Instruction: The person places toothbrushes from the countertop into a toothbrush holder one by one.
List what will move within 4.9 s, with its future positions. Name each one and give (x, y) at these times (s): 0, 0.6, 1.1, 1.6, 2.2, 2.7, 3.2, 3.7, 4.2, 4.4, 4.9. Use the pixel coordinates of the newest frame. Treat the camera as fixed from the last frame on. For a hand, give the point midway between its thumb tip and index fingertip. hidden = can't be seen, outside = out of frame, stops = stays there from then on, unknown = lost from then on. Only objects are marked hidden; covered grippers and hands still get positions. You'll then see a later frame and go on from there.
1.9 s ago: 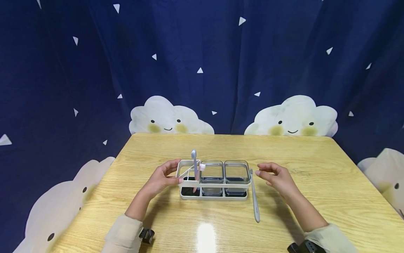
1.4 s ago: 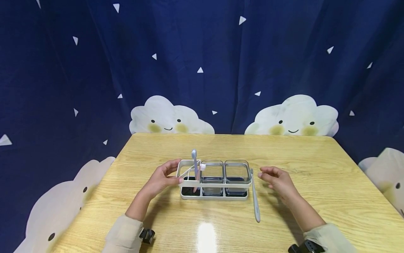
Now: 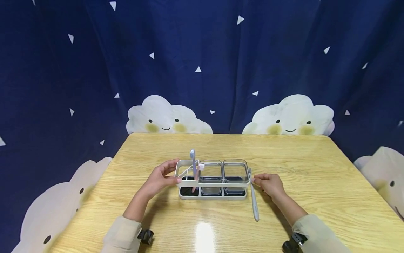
gray toothbrush: (253, 195) (253, 195) (257, 196) (259, 195) (259, 194) (261, 195) (264, 193) (263, 190) (261, 183) (260, 180) (260, 172)
right hand: (255, 178) (253, 180) (253, 181) (254, 184) (253, 182) (255, 184) (255, 179) (254, 175) (256, 170) (257, 167) (262, 164)

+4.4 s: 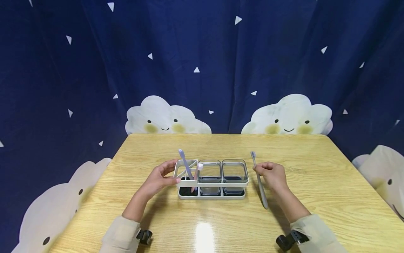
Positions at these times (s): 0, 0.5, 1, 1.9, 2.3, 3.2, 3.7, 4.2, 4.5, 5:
gray toothbrush: (259, 179) (258, 172) (263, 161) (258, 146) (252, 139) (224, 141) (209, 143) (203, 145) (199, 150) (195, 157)
right hand: (256, 167) (260, 163) (266, 154) (262, 138) (255, 131) (226, 132) (213, 134) (206, 137) (202, 141) (196, 148)

